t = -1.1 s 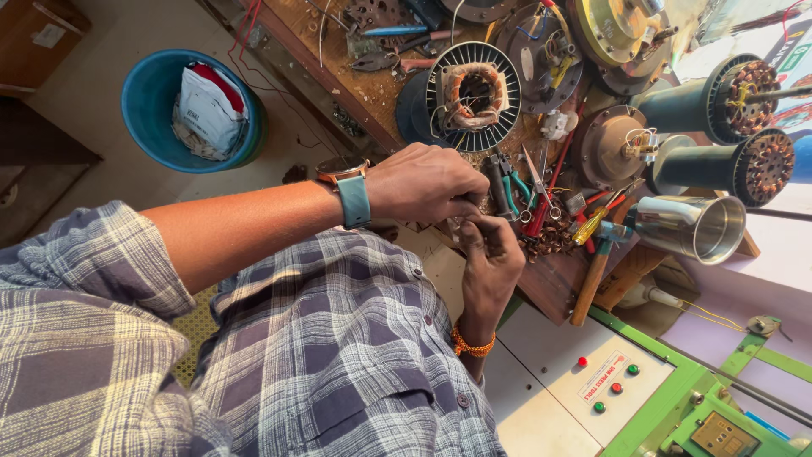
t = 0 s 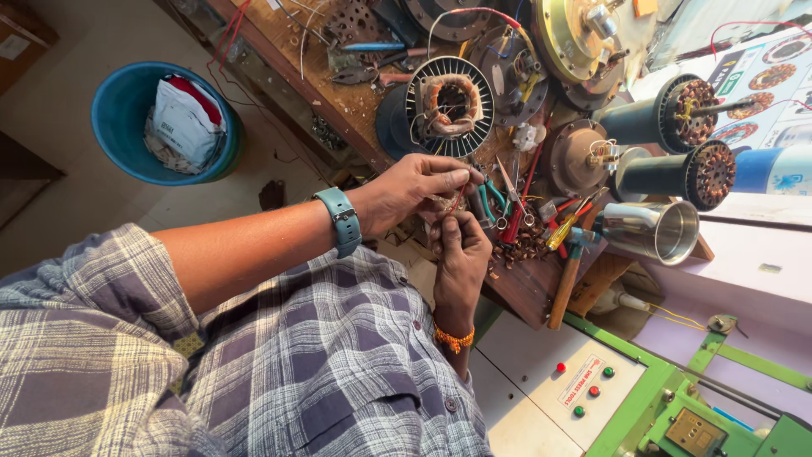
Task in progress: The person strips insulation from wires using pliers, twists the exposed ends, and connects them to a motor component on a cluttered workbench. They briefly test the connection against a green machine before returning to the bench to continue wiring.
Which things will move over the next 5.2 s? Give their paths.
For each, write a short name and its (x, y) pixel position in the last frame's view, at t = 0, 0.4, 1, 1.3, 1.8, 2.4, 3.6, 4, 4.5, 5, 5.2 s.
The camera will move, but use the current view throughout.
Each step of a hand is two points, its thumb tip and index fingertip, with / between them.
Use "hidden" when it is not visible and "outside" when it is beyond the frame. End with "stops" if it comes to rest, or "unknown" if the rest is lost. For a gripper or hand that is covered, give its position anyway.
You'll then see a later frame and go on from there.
short red wire piece: (455, 203) (458, 191) (460, 190) (453, 189) (449, 163) (450, 130) hidden hidden hidden hidden hidden
left hand: (465, 172)/(482, 181) (465, 146)/(476, 157) (449, 172)/(465, 180) (461, 144)/(482, 148) (460, 119)/(471, 112) (444, 129)/(446, 119) (487, 154)/(477, 143) (464, 144)/(459, 141) stops
right hand: (450, 217)/(441, 219) (462, 219)/(453, 219) (462, 213)/(454, 219) (453, 208)/(444, 211) (474, 212)/(463, 217) (491, 179)/(477, 172) (494, 186)/(493, 179) (469, 164)/(476, 159) (458, 158)/(475, 149) (471, 154)/(470, 155) (474, 155)/(464, 154)

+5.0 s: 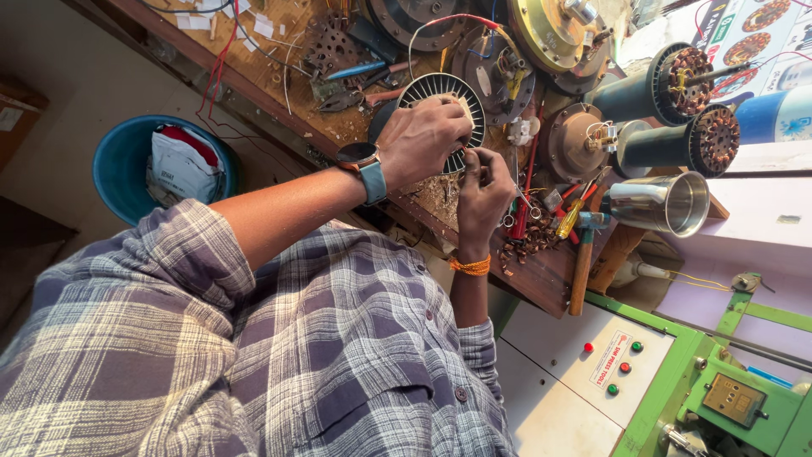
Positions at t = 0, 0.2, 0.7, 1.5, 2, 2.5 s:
left hand: (459, 143)/(457, 137) (457, 140)/(459, 137) (457, 150)/(454, 148) (460, 156)/(459, 148) (451, 117)/(445, 105) (463, 148)/(462, 138)
right hand: (470, 150)/(470, 152) (473, 151)/(464, 152) (476, 151)/(465, 152) (493, 201)/(469, 199) (535, 435)/(527, 427) (501, 360)/(485, 353)

